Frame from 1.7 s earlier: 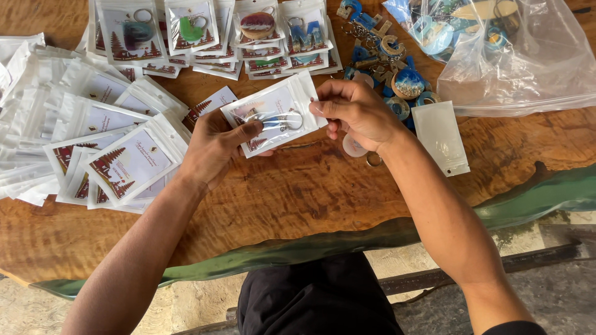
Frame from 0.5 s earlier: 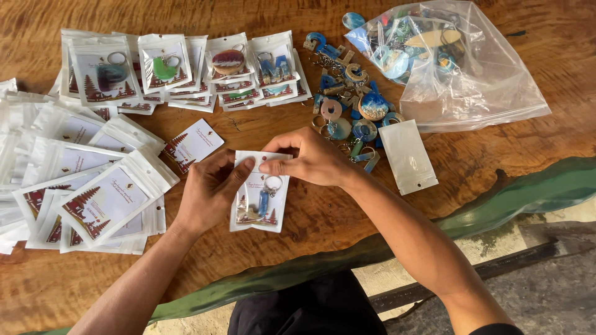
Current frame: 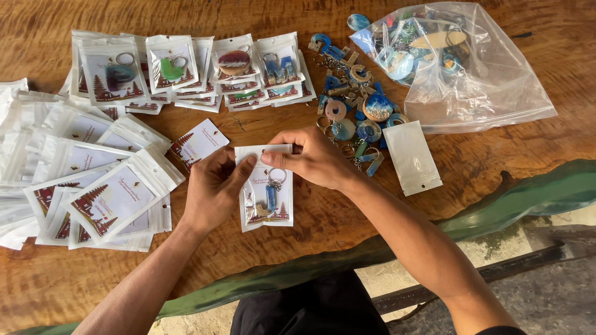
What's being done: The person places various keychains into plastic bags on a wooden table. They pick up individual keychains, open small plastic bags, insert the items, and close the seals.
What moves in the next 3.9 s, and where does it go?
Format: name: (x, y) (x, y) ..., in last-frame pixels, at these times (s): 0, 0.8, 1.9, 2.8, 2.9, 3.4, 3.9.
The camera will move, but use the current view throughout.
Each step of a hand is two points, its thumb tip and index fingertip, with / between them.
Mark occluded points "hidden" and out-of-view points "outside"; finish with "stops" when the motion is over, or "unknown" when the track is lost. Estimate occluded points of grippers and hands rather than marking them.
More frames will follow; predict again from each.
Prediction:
white pouch with narrow blue keychain: (264, 187) (326, 51) (316, 48) (320, 67) stops
left hand: (253, 159)/(245, 178) (220, 137)/(241, 141) (237, 149)/(255, 156) (241, 149)/(258, 157) stops
right hand: (262, 158)/(264, 160) (335, 73)/(333, 77) (338, 42)/(334, 52) (321, 65)/(339, 68) (315, 78)/(342, 56) (334, 90)/(336, 78) (328, 102)/(340, 83)

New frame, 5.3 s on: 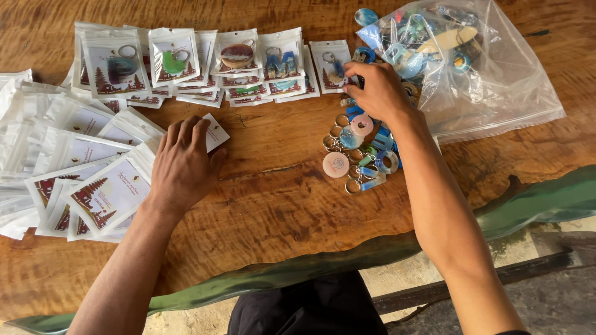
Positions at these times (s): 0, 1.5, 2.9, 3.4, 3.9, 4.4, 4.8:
white zip pouch with printed card insert: (116, 190) (131, 183) (261, 147) (240, 148) (234, 153) (224, 153) (232, 153)
blue resin letter keychain: (351, 82) (302, 143) (309, 165) hidden hidden hidden hidden
white card with red tree print: (207, 135) (230, 133) stops
left hand: (223, 151)/(206, 119) (160, 171)/(149, 139) (261, 169)/(250, 161) (275, 173)/(244, 164) (263, 170)/(246, 172) (254, 168)/(245, 183) (258, 163)/(246, 180)
right hand: (346, 88)/(346, 75) (307, 142)/(300, 128) (281, 127)/(287, 131) (271, 155)/(261, 156) (260, 162)/(252, 150) (256, 170)/(251, 155) (270, 160)/(269, 158)

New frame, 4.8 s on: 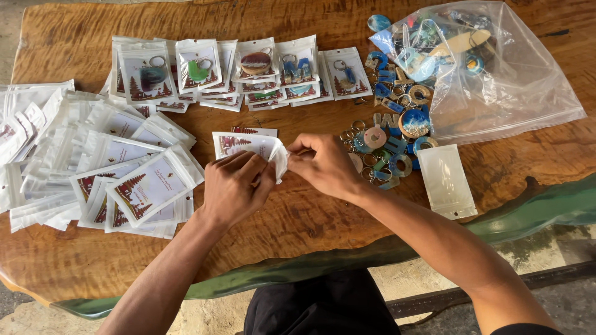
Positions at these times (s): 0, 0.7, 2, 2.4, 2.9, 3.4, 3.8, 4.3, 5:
white zip pouch with printed card insert: (251, 154) (264, 166) (270, 163) (272, 165) (268, 162) (265, 157) (264, 156) (264, 157) (267, 161)
blue resin letter keychain: hidden hidden (327, 156) (329, 149) (313, 126) (301, 140) (293, 147) (288, 149) (292, 151)
left hand: (275, 163)/(264, 180) (293, 191)/(277, 136) (284, 182)/(275, 132) (283, 187)/(278, 136) (284, 183)/(272, 132) (281, 179)/(264, 130) (282, 180)/(262, 130) (281, 179)/(264, 129) (282, 181)/(270, 131)
right hand: (286, 161)/(285, 159) (284, 161)/(296, 161) (320, 165)/(316, 144) (331, 164)/(322, 137) (326, 126)/(302, 119) (310, 144)/(299, 134) (308, 157)/(298, 144) (303, 155)/(290, 135) (302, 143)/(301, 130)

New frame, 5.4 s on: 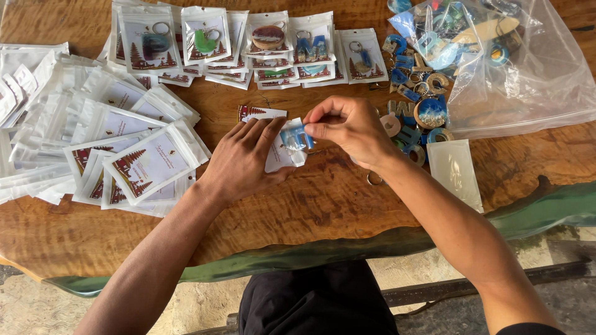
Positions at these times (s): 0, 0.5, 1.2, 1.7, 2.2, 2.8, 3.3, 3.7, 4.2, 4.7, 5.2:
white zip pouch with printed card insert: (277, 146) (277, 148) (278, 148) (279, 145) (277, 142) (282, 147) (285, 151) (284, 140) (292, 132) (300, 139) (298, 133)
blue resin letter keychain: (297, 138) (299, 138) (298, 137) (300, 134) (312, 129) (299, 137) (289, 151) (288, 140) (294, 132) (289, 141) (282, 135)
left hand: (292, 167)/(286, 116) (291, 168)/(286, 116) (288, 166)/(286, 116) (290, 165)/(283, 112) (291, 165)/(280, 112) (296, 168)/(287, 115) (300, 170)/(292, 119) (298, 156)/(274, 99) (256, 128)/(258, 142) (266, 132)/(264, 151) (282, 129)/(280, 138)
right hand: (303, 129)/(308, 118) (308, 134)/(307, 138) (308, 130)/(305, 134) (311, 128)/(309, 131) (321, 124)/(326, 133) (309, 129)/(312, 134) (300, 149)/(302, 141) (308, 145)/(312, 151) (310, 132)/(315, 134) (309, 145)/(313, 139) (311, 140)/(314, 131)

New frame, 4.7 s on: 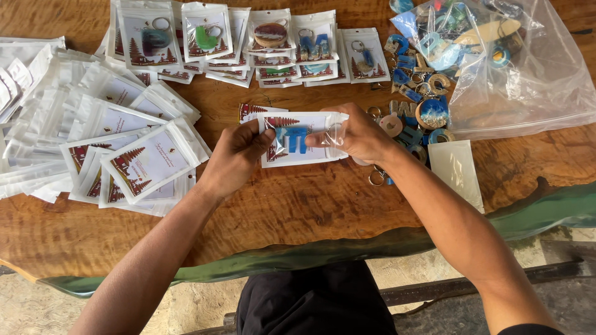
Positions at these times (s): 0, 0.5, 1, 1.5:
white zip pouch with printed card insert: (302, 138) (300, 132) (294, 119) (309, 160)
blue resin letter keychain: (291, 140) (284, 134) (278, 124) (306, 177)
left hand: (268, 130)/(266, 149) (285, 127)/(282, 136) (278, 119)/(275, 119) (292, 143)/(292, 145)
right hand: (310, 144)/(315, 138) (313, 139)/(316, 130) (334, 95)/(324, 115) (318, 131)/(317, 137)

